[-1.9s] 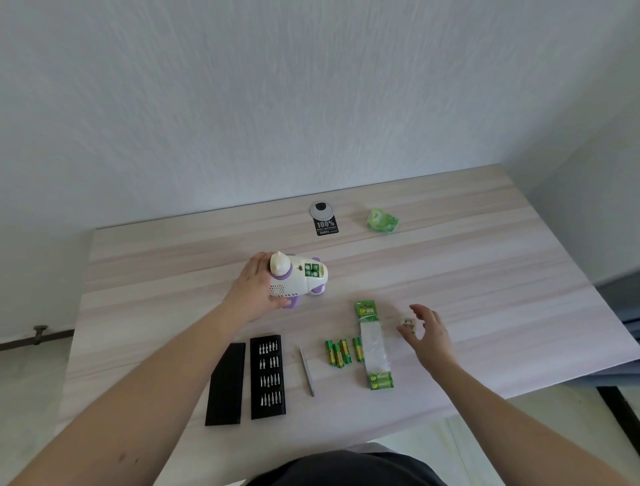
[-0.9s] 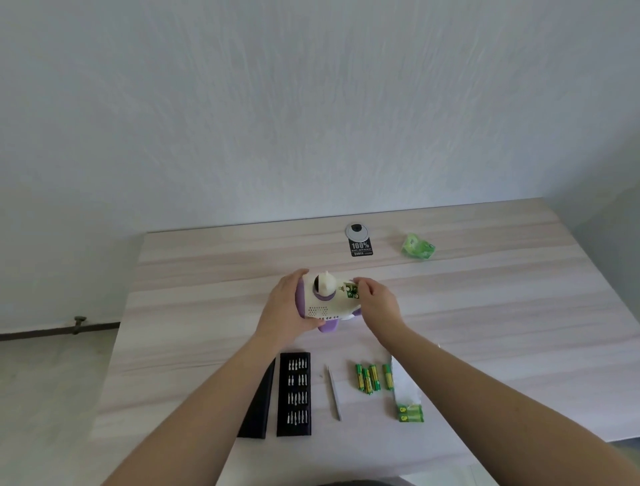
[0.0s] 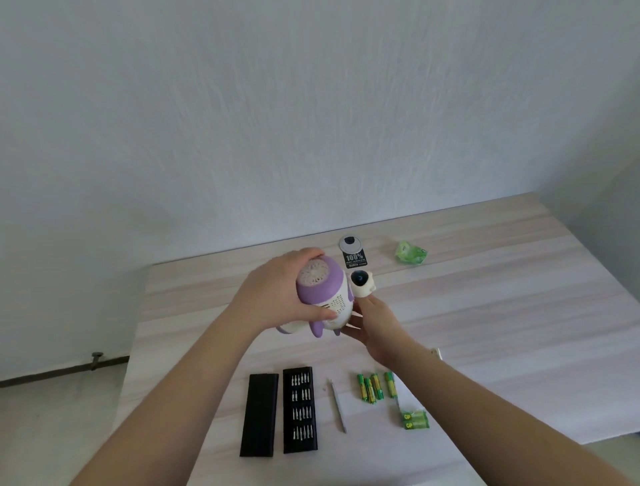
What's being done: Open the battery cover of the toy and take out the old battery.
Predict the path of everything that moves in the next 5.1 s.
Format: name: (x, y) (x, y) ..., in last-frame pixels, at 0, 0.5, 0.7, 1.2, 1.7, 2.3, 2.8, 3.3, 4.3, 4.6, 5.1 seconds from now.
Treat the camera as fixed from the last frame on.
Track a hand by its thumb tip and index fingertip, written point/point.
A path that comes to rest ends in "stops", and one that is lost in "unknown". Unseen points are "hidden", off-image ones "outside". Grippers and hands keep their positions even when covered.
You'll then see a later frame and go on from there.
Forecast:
white and purple toy: (326, 296) (355, 281) (367, 282) (383, 270) (363, 256) (339, 252) (329, 279) (323, 301) (319, 306) (318, 307) (324, 300)
bunch of green batteries: hidden hidden hidden (370, 299) (368, 288) (371, 284) (374, 293) (370, 297) (362, 295) (360, 302) (356, 333)
left hand: (334, 314)/(326, 250) (358, 301)/(362, 234) (366, 301)/(375, 239) (385, 293)/(387, 234) (372, 271)/(367, 217) (341, 264)/(334, 218) (315, 307)/(315, 257) (310, 326)/(306, 285) (303, 325)/(281, 314) (308, 329)/(306, 334) (299, 299)/(299, 299)
right hand: (352, 294)/(338, 297) (345, 279)/(327, 275) (353, 277)/(338, 272) (369, 277)/(356, 266) (367, 270)/(356, 268) (380, 271)/(363, 272) (386, 280)/(371, 281) (380, 285)/(368, 289) (355, 284)/(350, 289) (346, 292)/(349, 302) (341, 316)/(345, 329)

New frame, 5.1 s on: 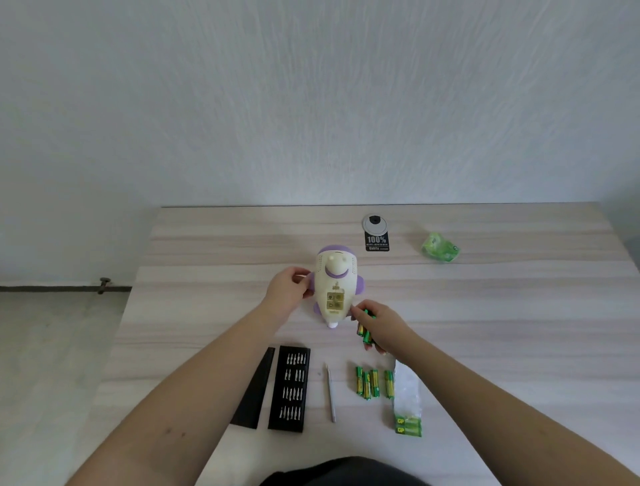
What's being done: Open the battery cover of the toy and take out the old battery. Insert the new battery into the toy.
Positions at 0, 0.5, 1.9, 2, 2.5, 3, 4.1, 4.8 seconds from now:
bunch of green batteries: (365, 329) (375, 349) (441, 319) (440, 317) (440, 323) (437, 320) (440, 326) (437, 333)
left hand: (309, 278)/(309, 277) (283, 302)/(283, 302) (417, 328)/(420, 332) (413, 324)/(417, 326) (434, 345)/(429, 306) (436, 342)/(435, 303) (435, 338)/(432, 313) (423, 315)/(421, 307)
right hand: (351, 307)/(353, 321) (374, 324)/(365, 332) (434, 322)/(441, 317) (432, 321)/(441, 315) (431, 315)/(440, 310) (467, 308)/(455, 296) (452, 329)/(448, 320) (460, 317)/(452, 313)

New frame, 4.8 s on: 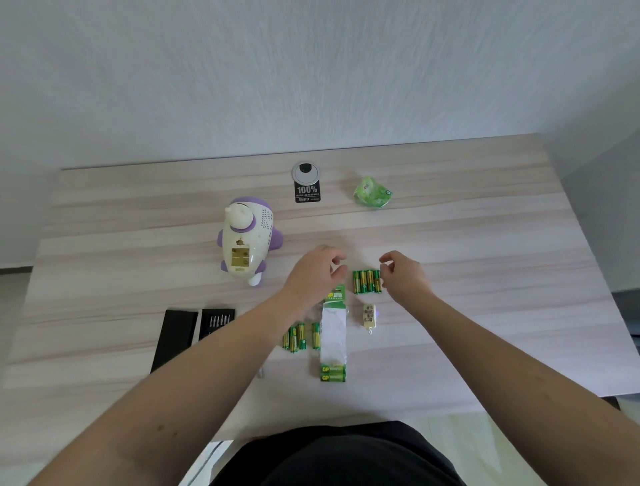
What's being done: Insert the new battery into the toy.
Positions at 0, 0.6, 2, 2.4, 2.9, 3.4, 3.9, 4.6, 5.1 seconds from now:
green and yellow AA battery: (286, 340) (286, 340) (179, 294) (162, 283) (192, 257) (206, 259) (209, 270) (213, 254) (208, 254)
green and yellow AA battery: (293, 339) (293, 339) (241, 294) (221, 285) (243, 267) (252, 255) (253, 255) (250, 266) (251, 252)
left hand: (345, 265)/(345, 257) (274, 351)/(278, 320) (199, 302)/(192, 267) (159, 262)/(182, 274) (204, 264)/(210, 262) (222, 266)/(218, 256) (211, 253)/(221, 252) (221, 265)/(223, 245) (222, 258)/(217, 249)
right hand: (386, 263)/(381, 260) (308, 373)/(304, 347) (229, 313)/(241, 281) (212, 308)/(219, 270) (238, 286)/(241, 251) (248, 266)/(244, 256) (242, 268)/(246, 251) (256, 260)/(243, 257) (248, 257)/(241, 247)

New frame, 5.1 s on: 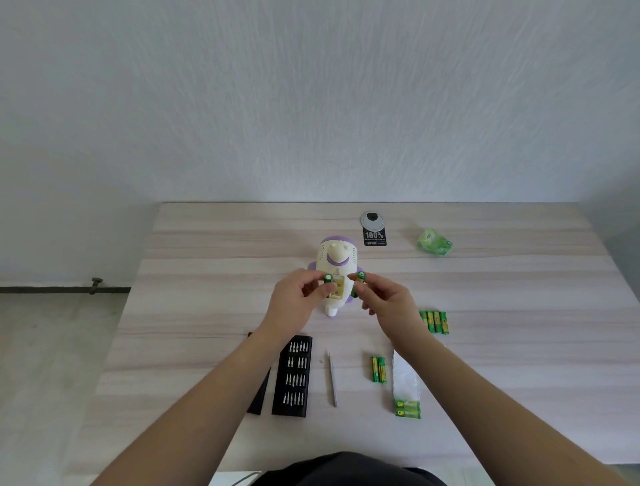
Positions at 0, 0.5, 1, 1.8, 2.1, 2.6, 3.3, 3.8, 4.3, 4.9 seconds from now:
green and yellow AA battery: (359, 282) (355, 277) (345, 278) (341, 282) (342, 281) (345, 279) (345, 278) (349, 285) (354, 276) (343, 277)
left hand: (332, 284)/(333, 276) (316, 276)/(318, 262) (328, 280)/(332, 272) (331, 289)/(328, 281) (332, 288)/(327, 281) (331, 277)/(329, 262) (323, 267)/(328, 263) (321, 269)/(334, 271) (325, 284)/(328, 265) (323, 275)/(324, 260)
right hand: (357, 285)/(350, 276) (358, 278)/(357, 269) (347, 281)/(343, 275) (345, 293)/(347, 284) (344, 292)/(347, 284) (346, 281)/(348, 275) (346, 284)/(346, 276) (358, 282)/(343, 276) (349, 286)/(349, 269) (343, 285)/(347, 273)

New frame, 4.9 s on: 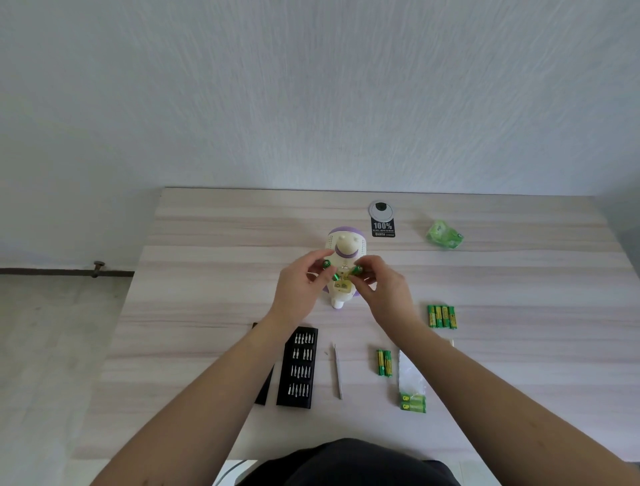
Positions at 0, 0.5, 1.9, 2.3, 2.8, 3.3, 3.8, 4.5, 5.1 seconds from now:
green and yellow AA battery: (380, 362) (380, 362) (380, 362) (380, 362) (380, 362) (362, 327) (349, 294) (335, 287) (338, 296)
green and yellow AA battery: (388, 363) (388, 363) (388, 363) (388, 363) (378, 347) (368, 330) (359, 304) (352, 292) (361, 295)
left hand: (332, 268)/(333, 253) (342, 275)/(343, 266) (335, 289)/(339, 273) (322, 296)/(333, 276) (319, 301)/(326, 270) (335, 314)/(342, 318) (348, 299)/(349, 291) (337, 297)/(334, 282) (327, 289)/(346, 290)
right hand: (352, 278)/(357, 266) (352, 283)/(351, 272) (393, 303)/(391, 297) (384, 342)/(381, 330) (391, 373)/(383, 348) (357, 342)/(369, 314) (348, 320)/(363, 271) (345, 313)/(357, 273) (368, 299)/(358, 289)

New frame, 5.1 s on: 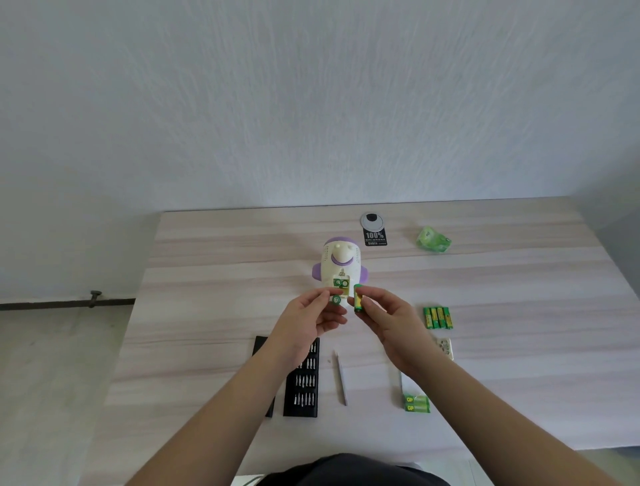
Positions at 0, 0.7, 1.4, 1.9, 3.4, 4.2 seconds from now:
white and purple toy: (341, 270) (341, 270) (341, 270) (341, 270) (342, 272) (349, 297)
green and yellow AA battery: (337, 283) (337, 283) (337, 283) hidden (345, 283) (358, 296)
green and yellow AA battery: (345, 284) (345, 284) (345, 284) (345, 284) (352, 282) (363, 302)
green and yellow AA battery: (336, 300) (338, 298) (329, 286) (335, 287) (345, 292) (352, 302)
green and yellow AA battery: (358, 298) (364, 290) (354, 285) (349, 286) (353, 290) (357, 308)
left hand: (326, 294)/(343, 294) (332, 293)/(343, 290) (331, 288)/(335, 275) (335, 296)/(336, 282) (349, 313)/(326, 270) (325, 311)/(350, 267)
right hand: (364, 301)/(354, 292) (361, 298)/(355, 289) (352, 290)/(353, 282) (348, 292)/(350, 281) (359, 284)/(361, 264) (390, 305)/(386, 287)

